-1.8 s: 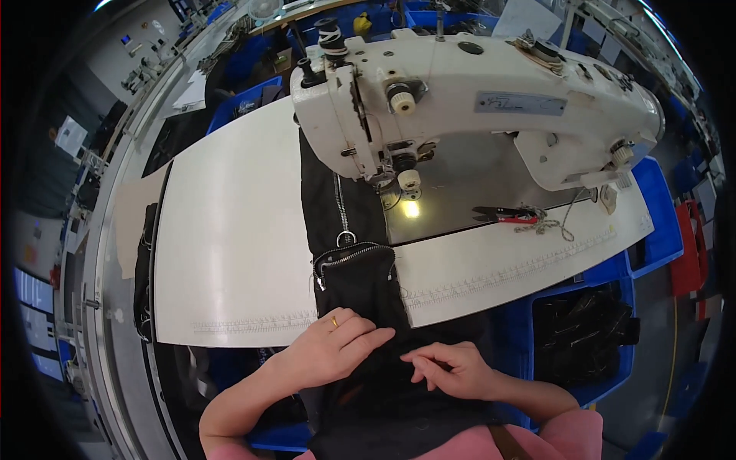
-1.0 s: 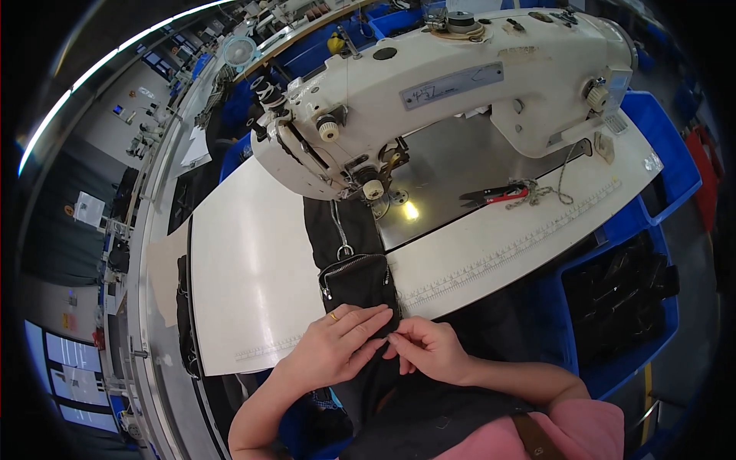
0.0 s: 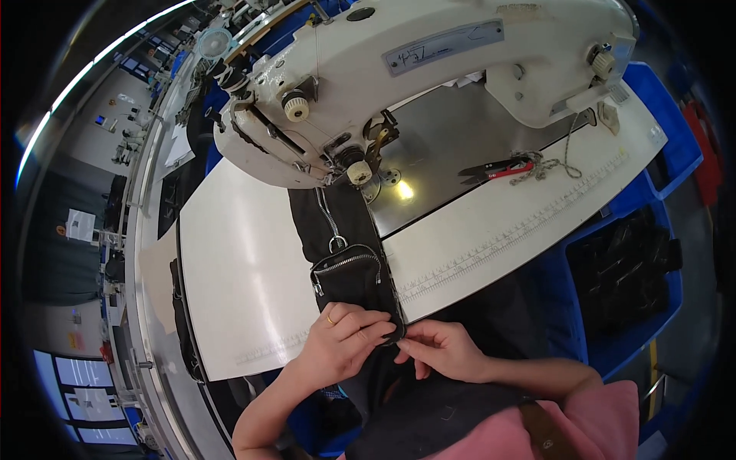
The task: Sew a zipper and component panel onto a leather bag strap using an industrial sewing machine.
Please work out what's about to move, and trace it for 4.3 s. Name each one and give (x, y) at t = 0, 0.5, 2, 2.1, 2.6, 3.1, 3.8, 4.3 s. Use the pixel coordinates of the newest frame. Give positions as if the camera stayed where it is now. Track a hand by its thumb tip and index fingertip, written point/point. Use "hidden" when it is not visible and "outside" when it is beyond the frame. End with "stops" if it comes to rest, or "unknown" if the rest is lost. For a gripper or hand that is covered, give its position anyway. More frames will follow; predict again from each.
black bag strap with zippered pouches: (343, 253) (342, 254) (324, 218) (322, 220) (308, 208) (374, 294) (369, 292) (353, 285)
left hand: (378, 341)/(391, 325) (379, 350)/(399, 325) (385, 262)/(378, 238) (384, 261)/(379, 241) (373, 232)/(370, 216) (379, 261)/(372, 235) (374, 256)/(373, 228) (341, 245)/(351, 223)
right hand: (404, 347)/(396, 341) (406, 344)/(403, 344) (445, 341)/(436, 325) (445, 336)/(433, 323) (414, 284)/(419, 289) (422, 292)/(421, 282) (412, 285)/(401, 277) (415, 299)/(411, 290)

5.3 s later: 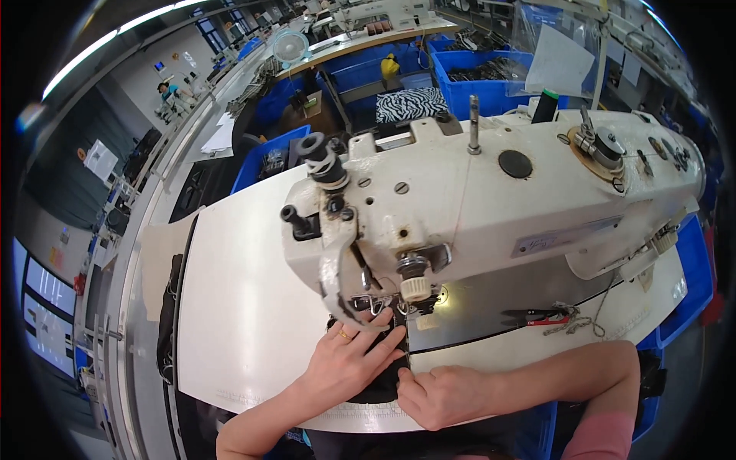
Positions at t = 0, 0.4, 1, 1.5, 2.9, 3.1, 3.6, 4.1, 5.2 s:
black bag strap with zippered pouches: (377, 385) (347, 284) (382, 368) (348, 311) (338, 316) (336, 307) (386, 349) (384, 352) (398, 348)
left hand: (398, 354)/(402, 329) (406, 349)/(403, 323) (402, 331)/(402, 312) (404, 386)/(397, 347) (402, 355)/(410, 327) (404, 346)/(407, 317) (392, 361)/(412, 335) (379, 344)/(392, 329) (388, 360)/(408, 344)
right hand: (417, 397)/(417, 385) (423, 388)/(424, 380) (424, 363)/(427, 360) (423, 369)/(425, 358) (431, 350)/(433, 346) (430, 345)/(432, 341) (431, 331)/(434, 328) (421, 352)/(412, 350) (439, 353)/(426, 343)

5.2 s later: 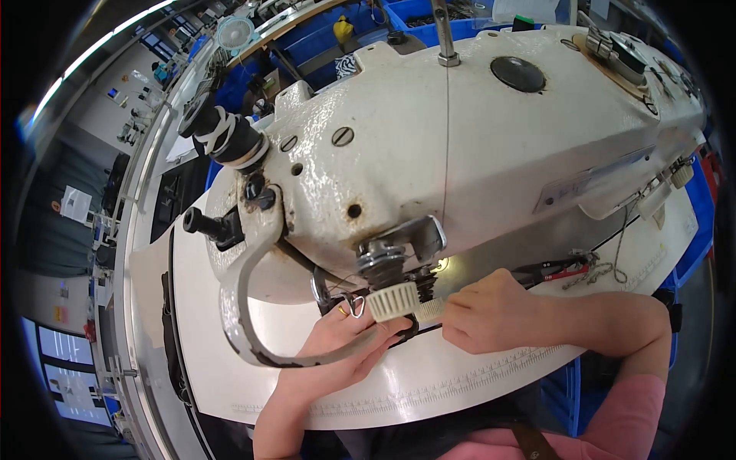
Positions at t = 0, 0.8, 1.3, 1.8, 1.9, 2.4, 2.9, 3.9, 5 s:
black bag strap with zippered pouches: (400, 329) (308, 230) (317, 213) (316, 211) (313, 212) (384, 288) (360, 263) (315, 217) (303, 259)
left hand: (393, 344)/(411, 323) (396, 321)/(404, 302) (384, 282)/(386, 267) (376, 300)/(383, 282) (367, 297)/(376, 282) (364, 304)/(374, 288) (360, 309)/(363, 307) (387, 295)/(389, 278) (350, 337)/(348, 316)
right hand: (447, 327)/(431, 318) (449, 306)/(426, 299) (443, 291)/(426, 275) (427, 279)/(409, 269) (425, 278)/(409, 269) (424, 321)/(404, 307) (417, 326)/(386, 300) (431, 311)/(399, 297) (442, 303)/(421, 293)

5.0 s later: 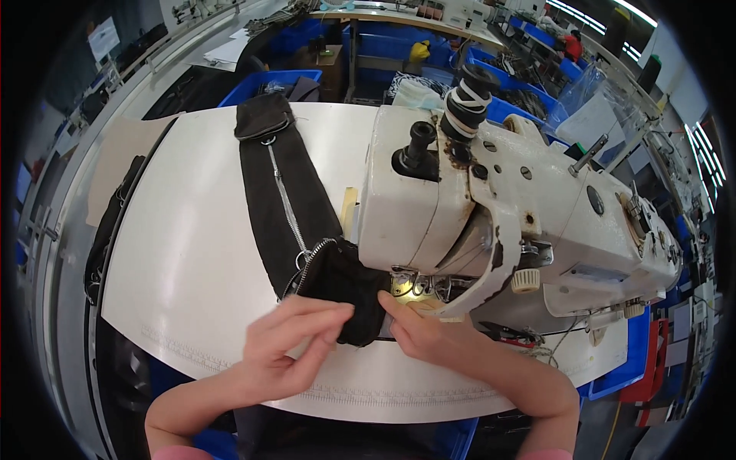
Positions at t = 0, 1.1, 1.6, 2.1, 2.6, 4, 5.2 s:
black bag strap with zippered pouches: (297, 224) (248, 277) (250, 277) (248, 277) (246, 271) (251, 275) (254, 274)
left hand: (327, 319)/(343, 298) (345, 329)/(365, 290) (333, 327)/(371, 300) (360, 320)/(380, 290) (352, 325)/(376, 309) (351, 334)/(373, 319) (356, 333)/(373, 318)
right hand: (402, 326)/(388, 308) (392, 340)/(380, 319) (395, 338)/(388, 323) (398, 328)/(383, 315) (378, 323)/(369, 341) (398, 343)/(389, 333) (403, 343)/(391, 330)

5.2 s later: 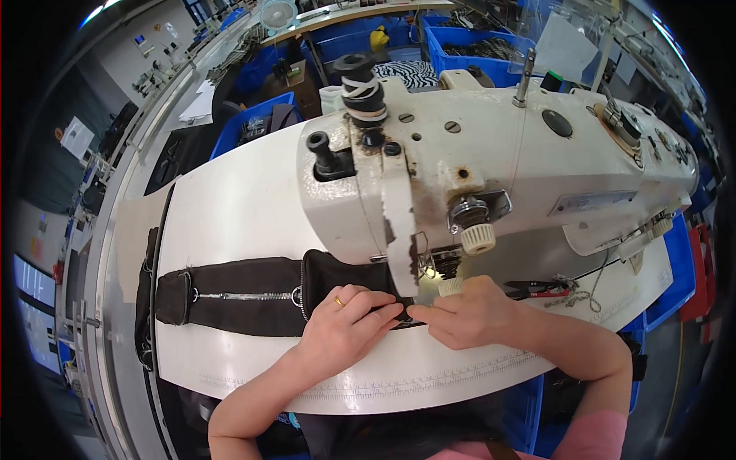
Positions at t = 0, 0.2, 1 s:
black bag strap with zippered pouches: (282, 296) (282, 292) (282, 273)
left hand: (390, 324)/(400, 306) (394, 319)/(399, 303) (393, 277)/(395, 264)
right hand: (437, 322)/(421, 313) (440, 316)/(420, 307) (447, 300)/(440, 289)

